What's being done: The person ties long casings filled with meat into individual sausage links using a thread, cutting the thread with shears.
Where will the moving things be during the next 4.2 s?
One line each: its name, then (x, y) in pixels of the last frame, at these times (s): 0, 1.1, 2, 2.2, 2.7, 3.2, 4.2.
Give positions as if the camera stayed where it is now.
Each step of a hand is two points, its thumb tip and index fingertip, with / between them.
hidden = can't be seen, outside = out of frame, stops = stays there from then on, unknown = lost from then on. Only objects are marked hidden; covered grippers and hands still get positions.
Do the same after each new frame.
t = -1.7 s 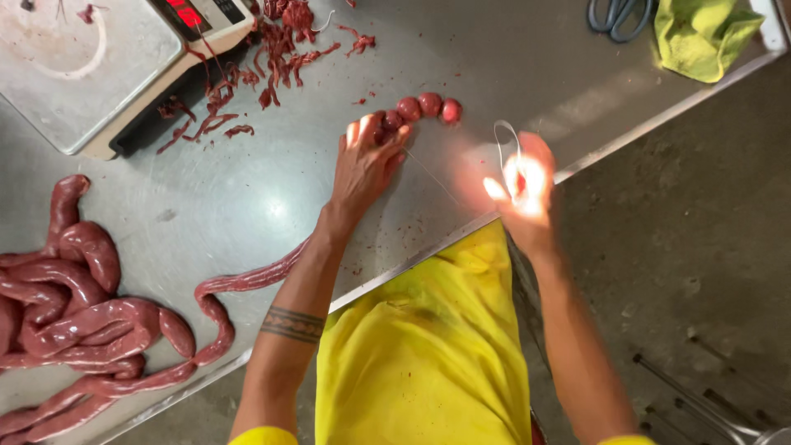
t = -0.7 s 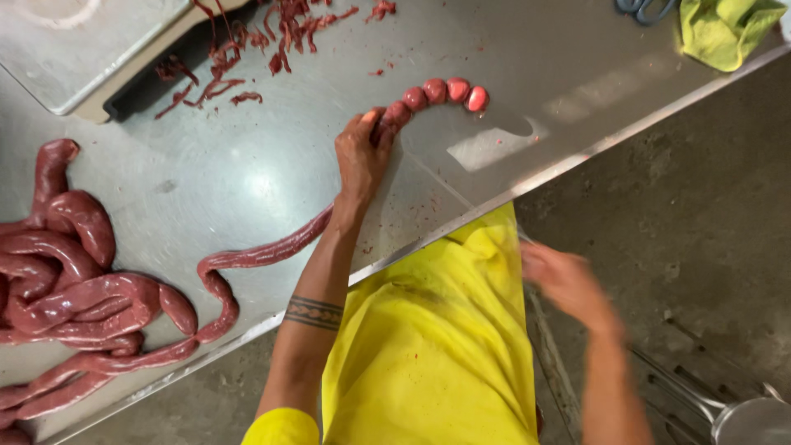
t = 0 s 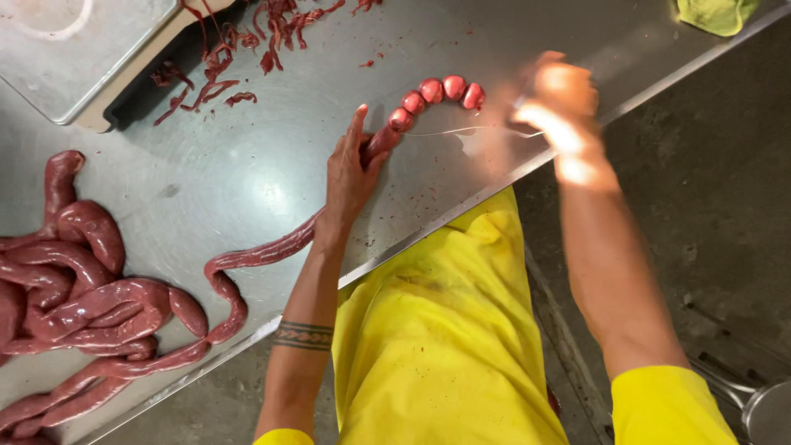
chain of small round sausage links: (430, 90) (437, 101) (442, 120) (448, 126) (427, 72) (425, 83) (421, 96)
thin white thread: (476, 129) (531, 212) (594, 224) (549, 239) (487, 149) (536, 144) (539, 173)
left hand: (383, 154)/(360, 105) (392, 165)/(403, 145) (392, 179)/(389, 183) (398, 190)/(396, 188) (382, 140)/(398, 114) (386, 159)/(364, 109) (385, 141)/(373, 129)
right hand: (527, 94)/(531, 56) (651, 272)/(678, 250) (692, 304)/(672, 292) (606, 214)/(618, 189) (529, 170)/(562, 125) (679, 146)/(688, 123) (653, 183)/(672, 163)

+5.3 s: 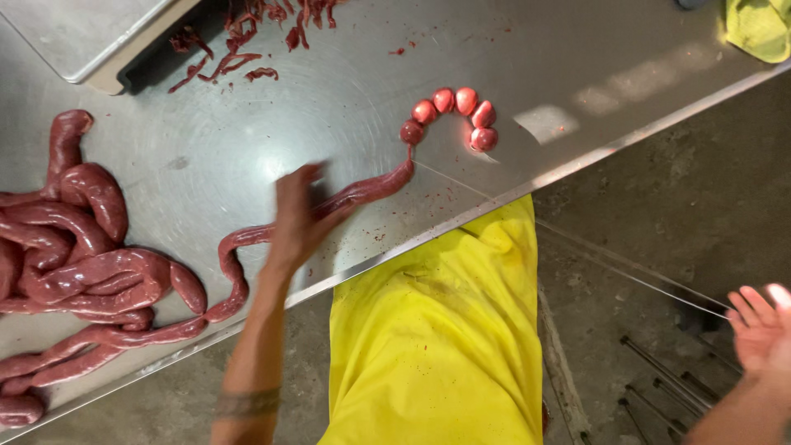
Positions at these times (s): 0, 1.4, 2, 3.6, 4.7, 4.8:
chain of small round sausage links: (445, 100) (491, 40) (492, 39) (485, 65) (453, 72) (450, 67)
long meat-filled sausage casing: (253, 235) (322, 184) (297, 196) (295, 240) (280, 255) (245, 277)
thin white thread: (575, 245) hidden (479, 160) (525, 228) (522, 233) (513, 253)
left hand: (347, 215)/(312, 173) (319, 218)/(309, 194) (300, 227)/(279, 208) (407, 113)/(408, 91) (380, 125)/(375, 97) (384, 139)/(396, 111)
right hand: (740, 304)/(728, 282) (356, 112)/(343, 68) (345, 132)/(333, 88) (635, 337)/(624, 328) (631, 352)/(617, 328) (650, 374)/(638, 361)

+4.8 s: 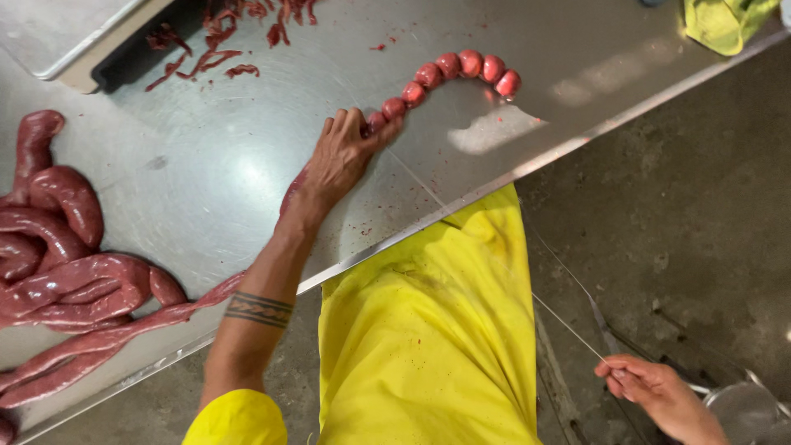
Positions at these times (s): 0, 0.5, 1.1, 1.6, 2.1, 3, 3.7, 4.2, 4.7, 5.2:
chain of small round sausage links: (430, 75) (434, 94) (425, 89) (434, 78) (412, 112) (407, 120) (407, 109) (401, 119) (405, 123) (389, 139)
long meat-filled sausage casing: (232, 284) (251, 285) (218, 300) (236, 286) (230, 289) (226, 290) (230, 288) (228, 284) (221, 293) (213, 293)
thin white thread: (494, 253) (498, 137) (553, 247) (485, 142) (537, 301) (514, 163) (468, 150) (484, 231) (468, 157) (399, 226)
left hand: (368, 144)/(380, 117) (364, 157)/(342, 106) (350, 160)/(369, 143) (340, 166)/(306, 127) (345, 173)/(352, 157) (331, 163)/(342, 148) (319, 172)/(281, 132) (312, 167)/(305, 148) (312, 207)/(278, 166) (299, 189)/(291, 178)
right hand: (626, 361)/(615, 350) (521, 80)/(526, 59) (652, 352)/(644, 338) (412, 119)/(407, 91) (657, 369)/(639, 355) (631, 254)/(634, 234) (498, 77)/(497, 49) (637, 315)/(624, 299) (585, 120)/(600, 93) (525, 297)/(510, 271)

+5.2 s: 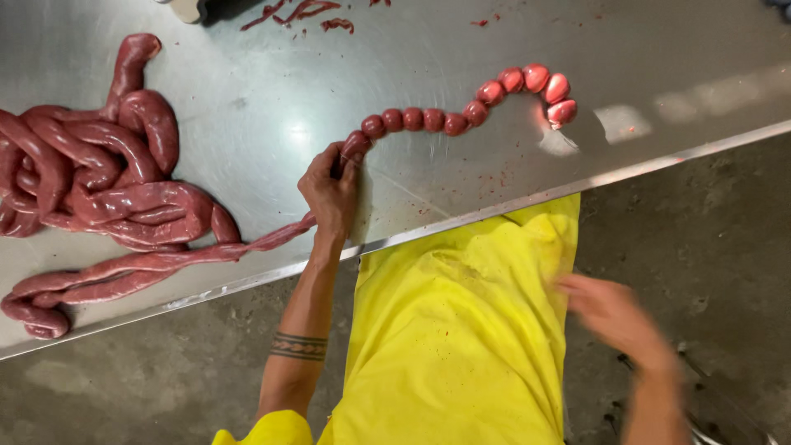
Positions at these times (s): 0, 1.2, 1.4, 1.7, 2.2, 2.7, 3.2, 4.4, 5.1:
chain of small round sausage links: (457, 122) (496, 65) (506, 55) (494, 64) (480, 80) (471, 85) (471, 106) (469, 104) (456, 126)
long meat-filled sausage casing: (260, 244) (252, 190) (249, 186) (256, 195) (242, 204) (238, 211) (238, 207) (238, 220) (249, 216)
thin white thread: (445, 213) (545, 241) (572, 199) (534, 144) (545, 224) (545, 138) hidden (584, 302) (517, 255)
left hand: (357, 157)/(352, 144) (378, 98)/(369, 113) (380, 106)/(373, 118) (393, 136)/(386, 145) (375, 123)/(371, 134) (363, 155)/(341, 108) (391, 148)/(362, 98) (371, 122)/(364, 94) (365, 155)/(347, 160)
right hand: (562, 308)/(551, 279) (659, 334)/(654, 339) (766, 319)/(775, 309) (613, 74)/(628, 34) (704, 342)/(690, 320) (725, 120)/(749, 92) (490, 281)/(493, 227) (650, 359)/(639, 351) outside

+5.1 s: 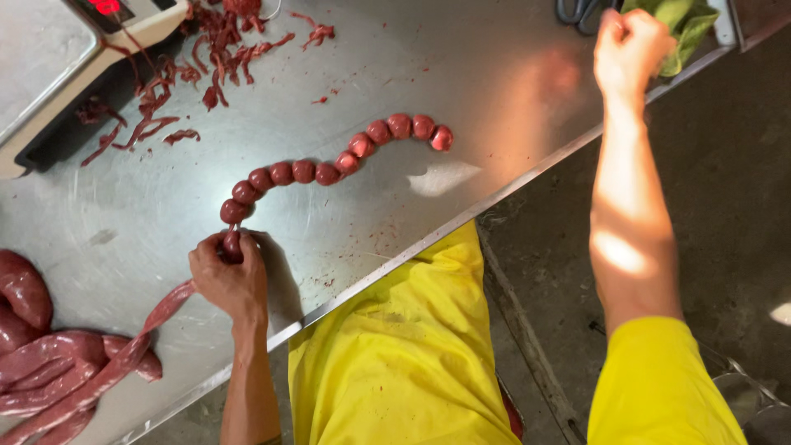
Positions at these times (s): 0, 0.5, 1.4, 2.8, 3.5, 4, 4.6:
chain of small round sausage links: (331, 172) (337, 146) (314, 155) hidden hidden hidden hidden
long meat-filled sausage casing: (146, 331) (136, 353) (133, 352) (158, 355) (186, 366) (209, 219) (304, 210)
thin white thread: (440, 267) (336, 252) (336, 252) (336, 252) (336, 252) (336, 252) hidden
gray-handled shears: (583, 11) (570, 15) (279, 286) hidden hidden (592, 5) (592, 5)
left hand: (246, 231)/(230, 241) (240, 252)/(233, 236) (231, 261)/(225, 263) outside (181, 367)/(169, 376) (326, 145)/(300, 103) (268, 246)/(262, 252)
right hand: (626, 32)/(633, 37) outside (290, 281)/(311, 296) (493, 58)/(493, 32) (274, 305)/(273, 296) (511, 72)/(478, 81) (431, 69)/(432, 48)

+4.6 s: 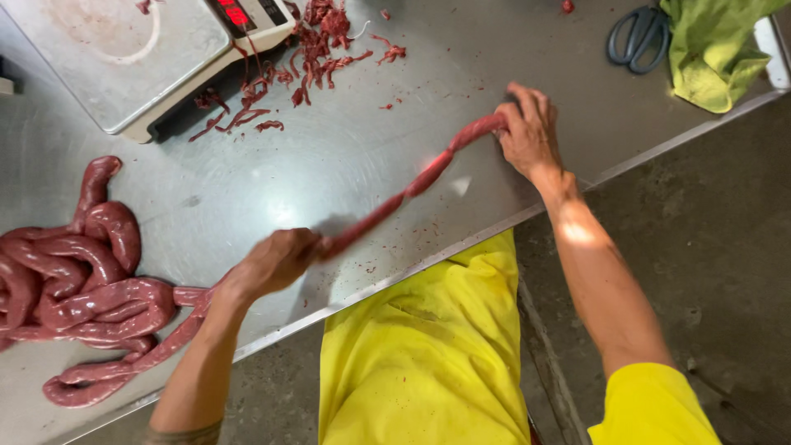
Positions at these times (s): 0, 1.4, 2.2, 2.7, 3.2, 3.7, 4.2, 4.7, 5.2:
long meat-filled sausage casing: (365, 225) (273, 195) (265, 190) (268, 197) (248, 242) (248, 242) (248, 242) (292, 212) (352, 167)
thin white thread: hidden (517, 244) (445, 224) (495, 241) (517, 266) (531, 250) (531, 226) (516, 223) hidden
left hand: (329, 249)/(322, 254) (467, 210)/(464, 213) (447, 225)/(441, 209) (447, 237)/(447, 235) unknown
right hand: (496, 129)/(500, 111) (580, 279)/(563, 265) (465, 253)/(460, 234) (554, 253)/(544, 251) (639, 288)/(633, 280) (595, 212)/(597, 206) (552, 195)/(557, 186) (460, 188)/(468, 170) (535, 178)/(535, 167)

